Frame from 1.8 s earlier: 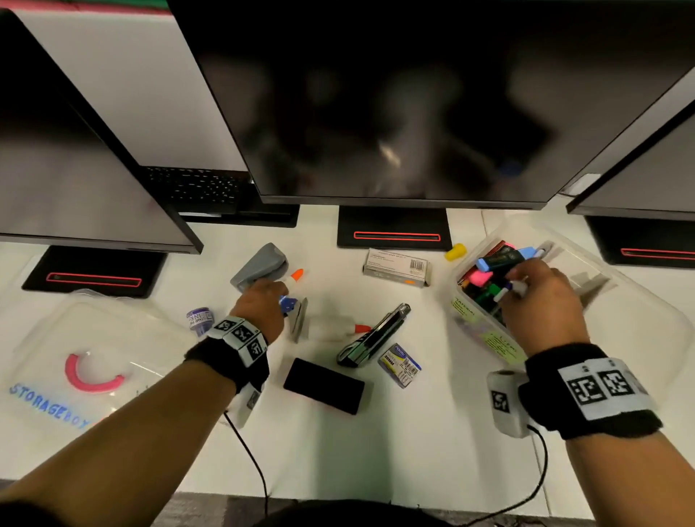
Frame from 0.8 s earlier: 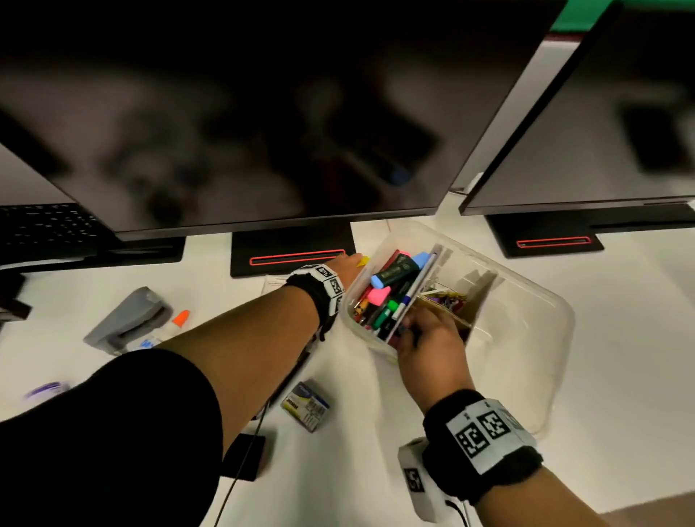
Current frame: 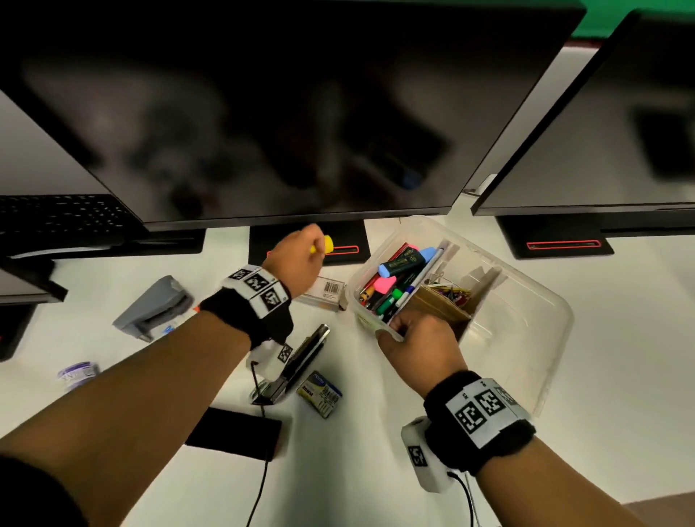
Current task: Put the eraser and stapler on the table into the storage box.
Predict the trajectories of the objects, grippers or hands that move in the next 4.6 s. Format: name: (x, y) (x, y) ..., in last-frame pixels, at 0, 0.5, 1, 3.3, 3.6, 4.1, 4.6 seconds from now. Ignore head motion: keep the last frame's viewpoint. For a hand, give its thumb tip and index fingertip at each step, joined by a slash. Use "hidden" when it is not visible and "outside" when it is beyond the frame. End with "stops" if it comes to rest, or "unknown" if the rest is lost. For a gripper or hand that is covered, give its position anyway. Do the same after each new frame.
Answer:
clear storage box with dividers: (465, 310) (422, 298) (415, 311) (407, 308) (405, 311) (411, 302) (411, 302)
small yellow cap-shaped piece: (325, 244) (371, 313) hidden hidden hidden hidden hidden
white and black staple carton: (325, 291) (325, 291) (325, 291) (325, 291) (325, 291) (294, 280) (225, 291)
left hand: (321, 251)/(322, 251) (367, 321)/(369, 304) (184, 330)/(192, 319) (322, 315)/(344, 308) (316, 311)/(342, 299) (173, 347)/(184, 320) (163, 351)/(173, 321)
right hand: (379, 327)/(391, 337) (409, 284)/(402, 288) (278, 311)/(269, 317) (445, 337)/(439, 339) (430, 294)/(432, 298) (256, 309)/(266, 286) (257, 303)/(267, 293)

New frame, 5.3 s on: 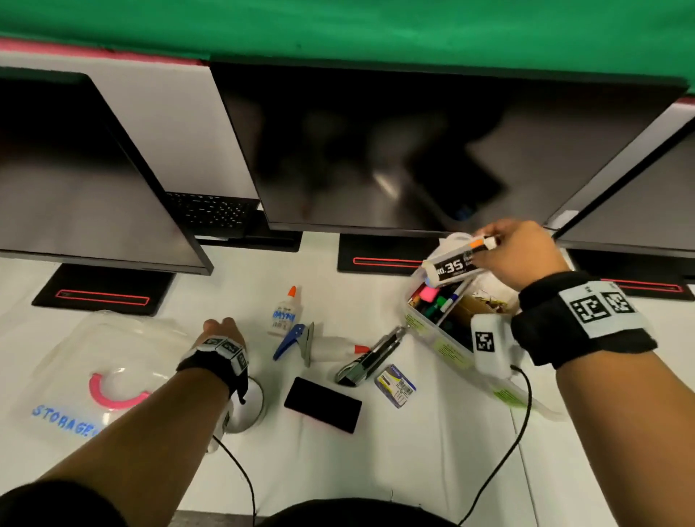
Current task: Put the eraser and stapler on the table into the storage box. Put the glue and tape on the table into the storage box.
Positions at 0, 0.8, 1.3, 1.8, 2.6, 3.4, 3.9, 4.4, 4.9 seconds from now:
white and black staple carton: (458, 262) (535, 324) (546, 316) stops
purple glue bottle: hidden hidden (391, 312) (499, 317) (507, 364) stops
black and red board eraser: (323, 404) (323, 404) (323, 404) (323, 404) (323, 404) (323, 404) (338, 420) (404, 312) (589, 330)
left hand: (251, 389)/(229, 337) (262, 311)/(254, 302) (385, 300)/(392, 291) (501, 325)/(507, 310) (352, 334)/(353, 328) (335, 364)/(340, 347) (319, 428)/(339, 392) (392, 336)/(388, 304) (291, 318)/(288, 295)
right hand: (476, 256)/(472, 243) (533, 332)/(550, 316) (526, 300)/(535, 284) (486, 347)/(487, 334) (508, 367)/(513, 359) (508, 355)/(511, 352) (378, 370)/(395, 372) (421, 300)/(429, 301) (595, 303)/(610, 301)

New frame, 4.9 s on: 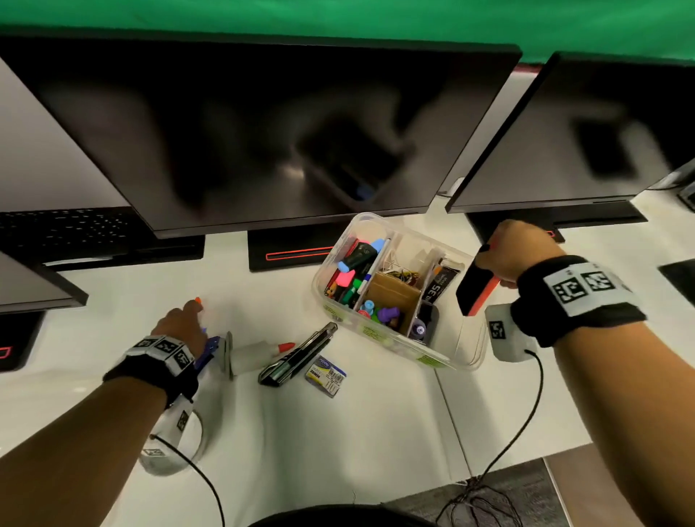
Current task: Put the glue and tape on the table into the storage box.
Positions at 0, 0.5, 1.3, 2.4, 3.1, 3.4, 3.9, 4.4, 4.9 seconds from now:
black and red board eraser: (478, 285) (453, 303) (453, 297) hidden hidden (462, 304) stops
white glue bottle with orange cap: (199, 315) (194, 330) (255, 289) (352, 294) (392, 313) (409, 321) (436, 333) stops
black and silver stapler: (298, 355) (298, 355) (298, 355) (298, 355) (298, 355) (298, 355) (309, 348) (285, 337) (423, 266)
translucent glue bottle with red tip: (258, 355) (258, 355) (258, 355) (258, 355) (258, 355) (262, 354) (262, 332) stops
left hand: (203, 332)/(196, 307) (199, 328)/(192, 309) (255, 299)/(260, 271) (360, 316)/(339, 227) (246, 336)/(251, 324) (245, 361)/(249, 345) (295, 367)/(287, 351) (266, 359)/(261, 347) (359, 302)/(361, 288)
right hand: (481, 259)/(492, 255) (444, 307)/(467, 290) (460, 307)/(474, 287) (354, 296)/(360, 284) (445, 321)/(446, 320) (446, 341)/(441, 339) (441, 308)/(448, 311) (387, 299)/(394, 306) (425, 245)/(430, 252)

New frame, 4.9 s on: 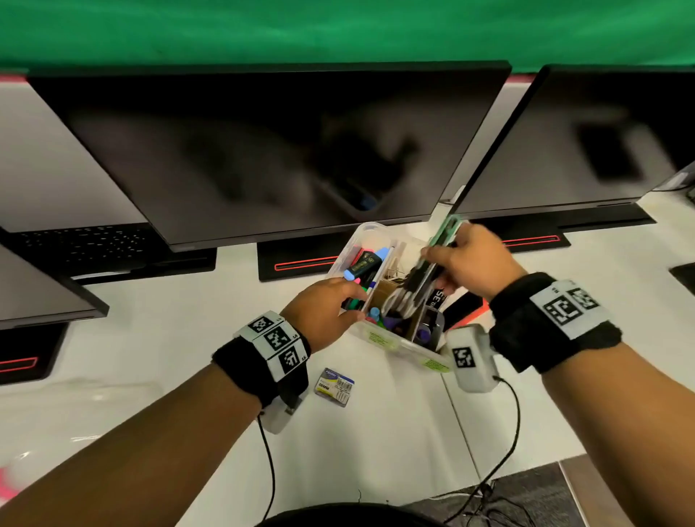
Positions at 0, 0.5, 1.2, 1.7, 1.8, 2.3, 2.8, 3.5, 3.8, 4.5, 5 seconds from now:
black and red board eraser: (465, 311) (465, 311) (465, 311) (458, 298) (456, 297) (459, 301) (461, 297) stops
black and silver stapler: (424, 272) (473, 332) (457, 327) stops
translucent glue bottle with red tip: (271, 338) (271, 338) (271, 338) (271, 338) (271, 338) (271, 338) (271, 338) (286, 352) (286, 352) (468, 335) (466, 340)
left hand: (363, 309)/(366, 294) (348, 310)/(355, 307) (348, 310)/(352, 307) (347, 314)/(351, 307) (347, 313)/(352, 307) (345, 314)/(352, 307) (251, 318)/(257, 309) (288, 371)/(284, 344) (293, 368)/(295, 359) (222, 386)/(203, 356) (211, 364)/(211, 364)
right hand: (425, 252)/(430, 258) (483, 300)/(486, 311) (492, 295)/(496, 292) (464, 284)/(477, 282) (466, 284)/(478, 282) (474, 286)/(482, 289) (406, 268)/(425, 265) (314, 357)/(312, 330) (301, 347)/(299, 339) (474, 317)/(465, 320) (467, 301)/(456, 293)

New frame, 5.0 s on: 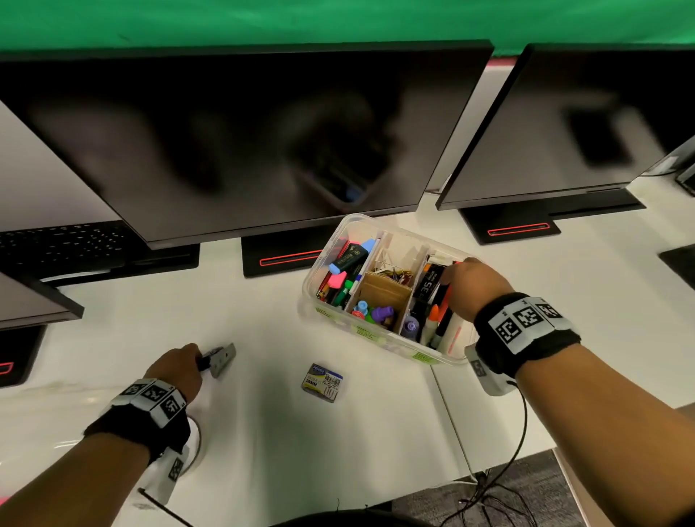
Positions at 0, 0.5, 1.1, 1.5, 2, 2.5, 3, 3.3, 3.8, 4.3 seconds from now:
blue and metal staple remover: (216, 360) (318, 289) (428, 308) (432, 311) (435, 315) (432, 318) stops
roll of tape: (185, 446) (185, 446) (185, 446) (185, 446) (185, 446) (185, 446) (185, 446) (171, 443) (288, 360) (432, 278)
small blue and yellow packet: (321, 382) (321, 382) (321, 382) (321, 382) (321, 382) (321, 382) (321, 382) (313, 381) (344, 382) (380, 395)
left hand: (194, 363)/(195, 363) (290, 266)/(301, 270) (416, 278)/(432, 283) (430, 286)/(434, 286) (418, 306)/(420, 311) (319, 293)/(328, 288) (176, 391)/(185, 371) (178, 415)/(177, 405) (305, 329)/(291, 324) (440, 285)/(446, 250)
right hand: (454, 291)/(443, 284) (402, 327)/(412, 318) (450, 309)/(461, 309) (453, 320)/(469, 324) (451, 324)/(458, 328) (422, 331)/(429, 334) (306, 346)/(315, 344) (304, 397)/(306, 364) (346, 395)/(347, 373) (388, 404)/(388, 388)

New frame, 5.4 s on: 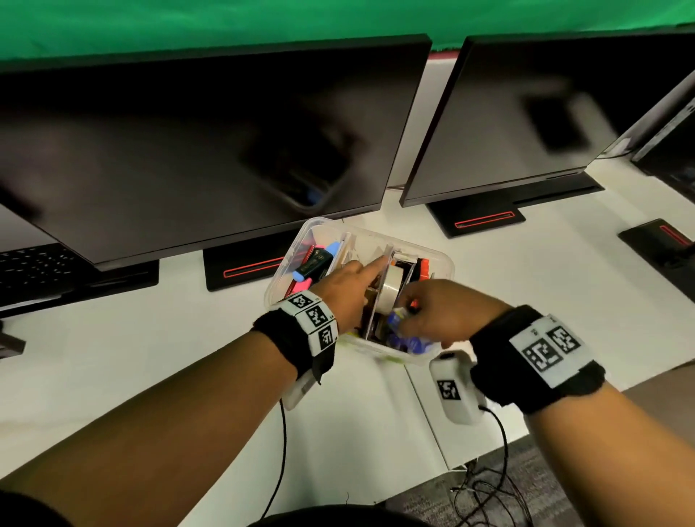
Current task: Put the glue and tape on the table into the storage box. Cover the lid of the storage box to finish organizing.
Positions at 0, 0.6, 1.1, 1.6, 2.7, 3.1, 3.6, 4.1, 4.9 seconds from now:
clear storage box with dividers: (361, 288) (361, 288) (362, 293) (278, 323) (214, 347) stops
clear lid with pink handle: outside outside outside outside outside outside outside (203, 342) (224, 343)
small blue and yellow packet: (400, 315) (419, 303) (330, 312) (330, 312) (330, 312) (330, 312) hidden hidden hidden
left hand: (354, 301)/(387, 249) (245, 323)/(255, 301) (257, 331)/(282, 296) (226, 393)/(204, 377) outside outside outside (125, 370)/(90, 346) (141, 364)/(119, 337)
right hand: (394, 326)/(401, 320) (398, 287)/(410, 289) (434, 310)/(445, 302) (358, 302)/(364, 284) (55, 497)/(82, 451) (49, 491)/(52, 494) (84, 361)/(87, 354) (285, 324)/(299, 300) (299, 315)/(322, 294)

